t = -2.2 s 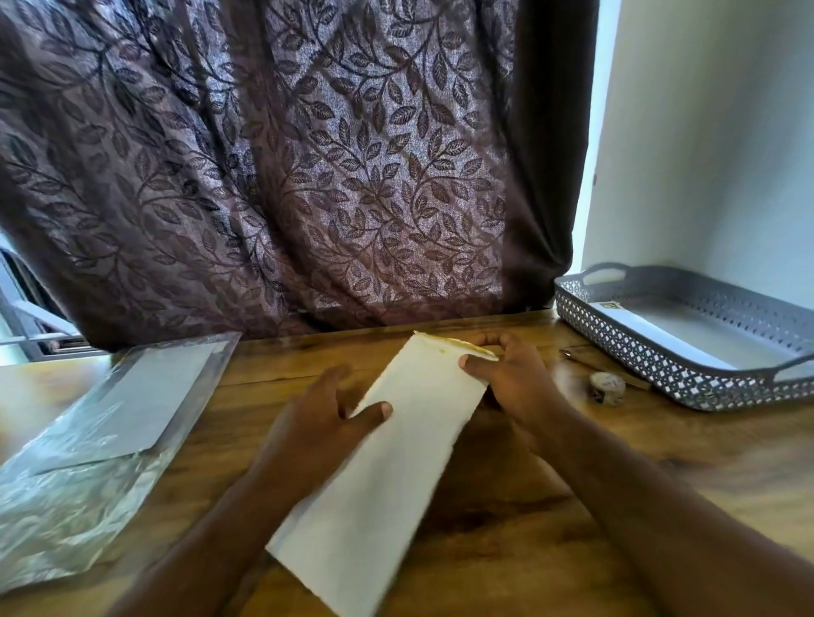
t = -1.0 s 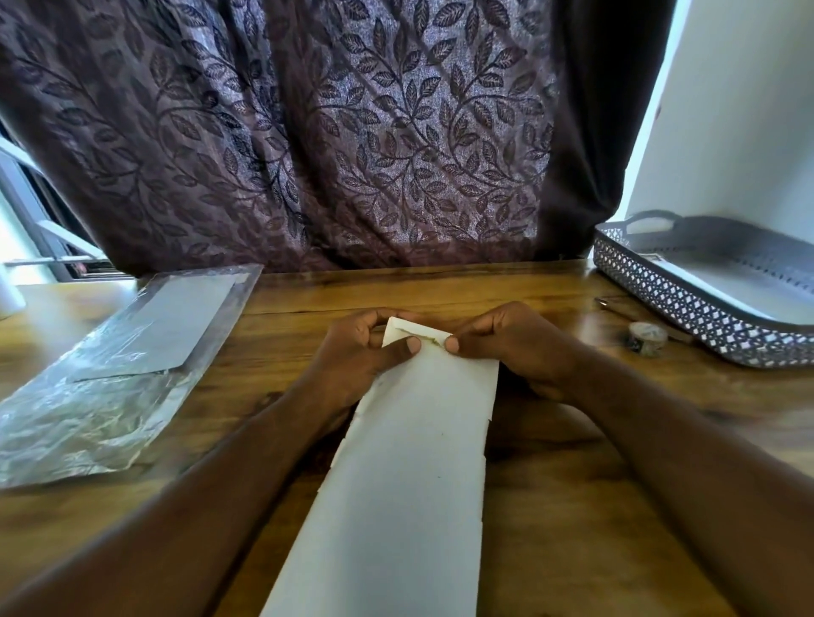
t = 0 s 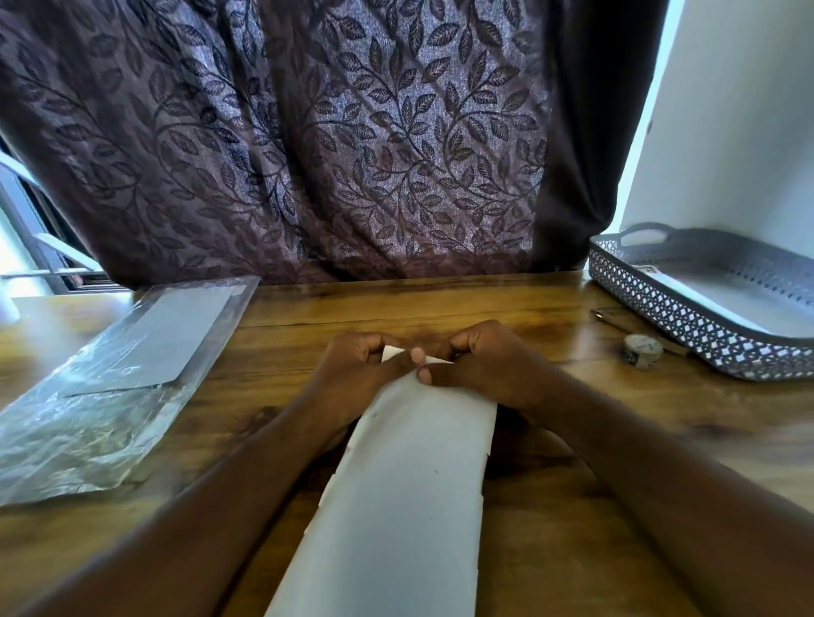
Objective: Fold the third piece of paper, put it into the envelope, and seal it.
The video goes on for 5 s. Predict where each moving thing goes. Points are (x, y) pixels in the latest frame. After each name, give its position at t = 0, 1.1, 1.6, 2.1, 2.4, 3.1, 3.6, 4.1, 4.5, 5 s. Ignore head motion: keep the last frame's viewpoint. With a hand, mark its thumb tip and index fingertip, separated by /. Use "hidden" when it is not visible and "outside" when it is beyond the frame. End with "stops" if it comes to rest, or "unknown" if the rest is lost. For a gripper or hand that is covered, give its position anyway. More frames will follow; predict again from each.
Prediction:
white envelope: (404, 481) (397, 464) (423, 419) (451, 370) (463, 404) (485, 430) stops
roll of stamps: (641, 351) (641, 351) (641, 351) (641, 351) (641, 351) (641, 351) (642, 347) (559, 334) (532, 355) (535, 360)
left hand: (426, 348)/(420, 360) (384, 351)/(398, 348) unknown
right hand: (417, 374)/(431, 378) (452, 369)/(434, 365) (494, 273)/(453, 293) (476, 299)/(462, 303) (479, 336)/(498, 347) (554, 323)/(550, 325) (636, 357)/(642, 344) (566, 366)/(568, 342) (537, 382)/(544, 361) (536, 392)/(527, 334)

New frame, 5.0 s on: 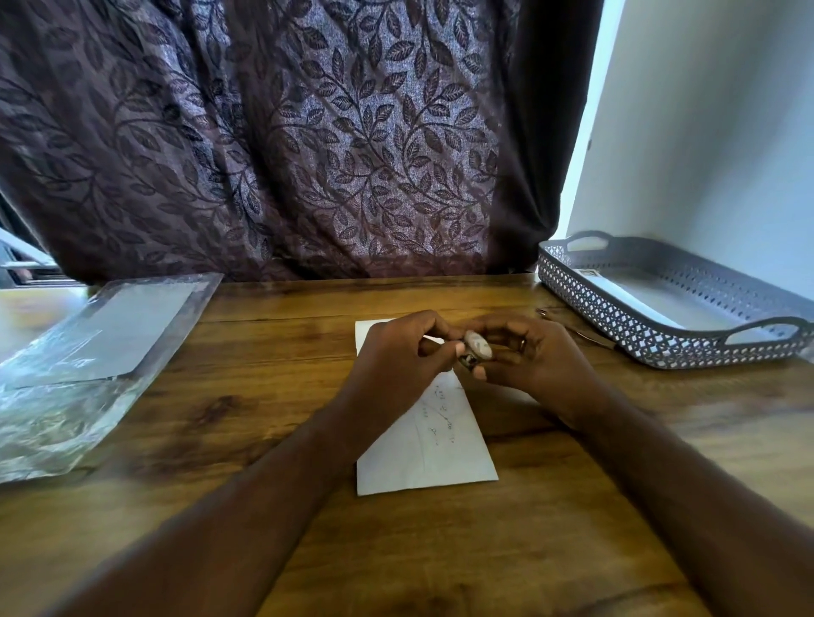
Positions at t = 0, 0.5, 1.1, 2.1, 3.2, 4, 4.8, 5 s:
white envelope: (422, 410) (422, 410) (422, 410) (422, 410) (442, 454) stops
roll of stamps: (474, 349) (475, 353) (511, 332) hidden (565, 343) stops
postage stamp: hidden (458, 355) (441, 332) (474, 359) (454, 338) (433, 350) stops
left hand: (458, 347)/(457, 336) (454, 346)/(453, 341) (428, 327)/(433, 333) (452, 362)/(463, 354) (447, 402)/(417, 347) (437, 378)/(425, 324) (432, 368)/(425, 353) (435, 369)/(424, 357)
right hand: (475, 378)/(469, 326) (462, 367)/(461, 337) (505, 351)/(510, 317) (480, 355)/(485, 367) (457, 333)/(467, 350) (430, 344)/(450, 346) (446, 342)/(457, 342) (429, 338)/(453, 340)

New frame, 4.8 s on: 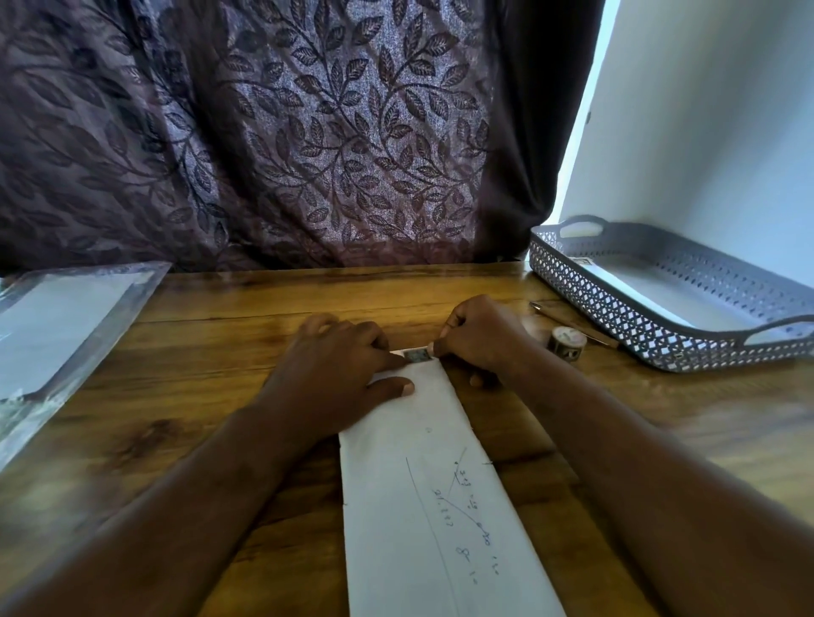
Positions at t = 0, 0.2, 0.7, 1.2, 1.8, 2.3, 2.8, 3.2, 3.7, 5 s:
white envelope: (426, 483) (426, 483) (426, 483) (426, 483) (426, 483) (426, 483) (422, 490) (423, 462) (437, 389) (692, 261)
postage stamp: (417, 355) (415, 356) (418, 355) (419, 356) (419, 356) (419, 356) (419, 356) (391, 334) (406, 263) (562, 195)
left hand: (417, 380)/(408, 357) (420, 380)/(406, 362) (401, 360)/(405, 357) (398, 364)/(421, 345) (401, 371)/(404, 367) (402, 371)/(405, 367) (403, 373)/(390, 333) (348, 338)/(345, 293) (357, 317)/(345, 304) (469, 336)/(473, 321)
right hand: (431, 343)/(444, 343) (412, 339)/(439, 341) (422, 336)/(446, 336) (425, 349)/(439, 332) (416, 350)/(441, 329) (418, 337)/(448, 329) (427, 351)/(440, 345) (417, 346)/(430, 345) (439, 326)/(442, 331) (714, 303)/(698, 288)

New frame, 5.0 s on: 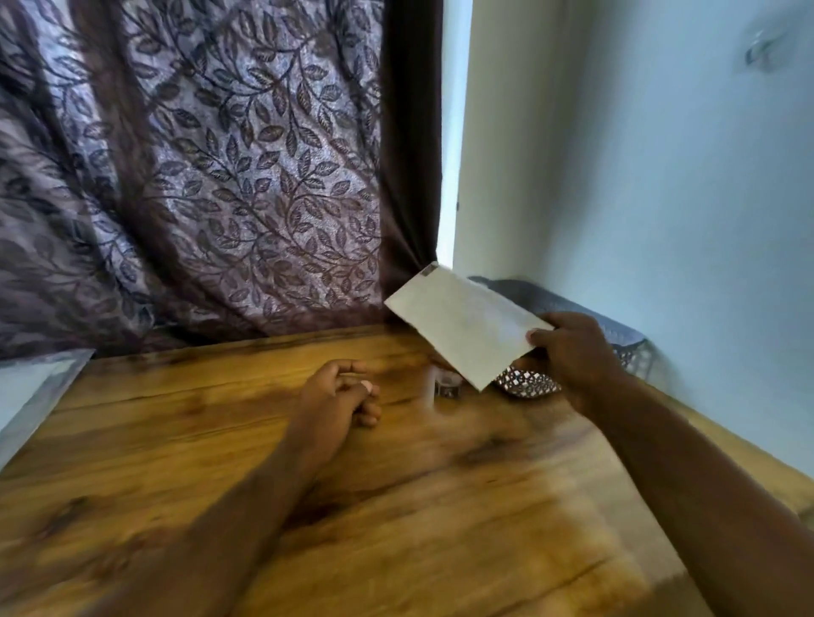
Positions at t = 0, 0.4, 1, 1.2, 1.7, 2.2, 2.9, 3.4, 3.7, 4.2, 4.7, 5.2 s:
white envelope: (467, 322) (523, 316) (506, 333) stops
roll of stamps: (448, 387) (448, 387) (448, 387) (448, 387) (448, 387) (399, 379) (376, 364) (409, 377) (454, 395) (472, 413) (497, 423) (532, 419)
postage stamp: (429, 270) (494, 280) (474, 307) stops
thin brown pen: (460, 367) (460, 367) (460, 367) (460, 367) (460, 367) (464, 361) (439, 358) (529, 402) (604, 389) (592, 392) (596, 387) (608, 389)
left hand: (363, 385)/(365, 373) (405, 369)/(403, 359) (414, 380)/(406, 359) (414, 380)/(405, 358) (472, 400)/(436, 344) (418, 391)/(407, 366) (392, 362)/(381, 353) (425, 385)/(416, 359) (467, 409)/(464, 376) (484, 434)/(487, 397) (510, 446)/(512, 409) (546, 438)/(543, 400)
right hand: (531, 342)/(522, 331) (577, 327)/(568, 322) (554, 333)/(551, 329) (543, 339)/(542, 333) (487, 338)/(478, 336) (460, 393)/(455, 375) (432, 373)/(431, 370) (511, 428)/(510, 414) (606, 414)/(584, 400) (589, 399)/(580, 387) (595, 400)/(583, 391) (602, 410)/(594, 406)

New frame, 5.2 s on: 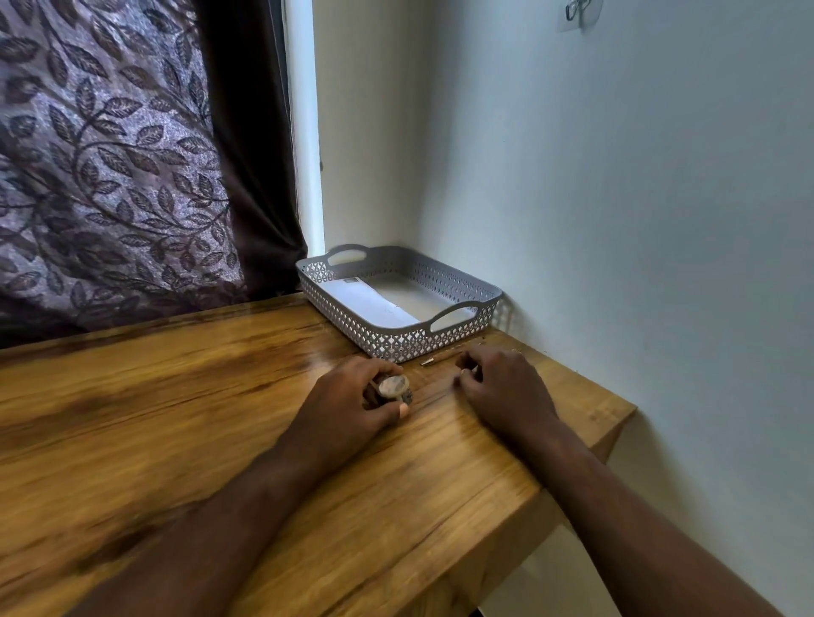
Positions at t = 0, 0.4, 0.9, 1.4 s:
roll of stamps: (394, 389) (419, 381) (475, 351) (465, 350)
left hand: (407, 406)/(403, 369) (428, 404)/(431, 361) (421, 383)/(416, 340) (427, 388)/(425, 359)
right hand: (462, 369)/(457, 366) (430, 393)/(426, 365) (465, 354)/(482, 348) (458, 358)/(476, 346)

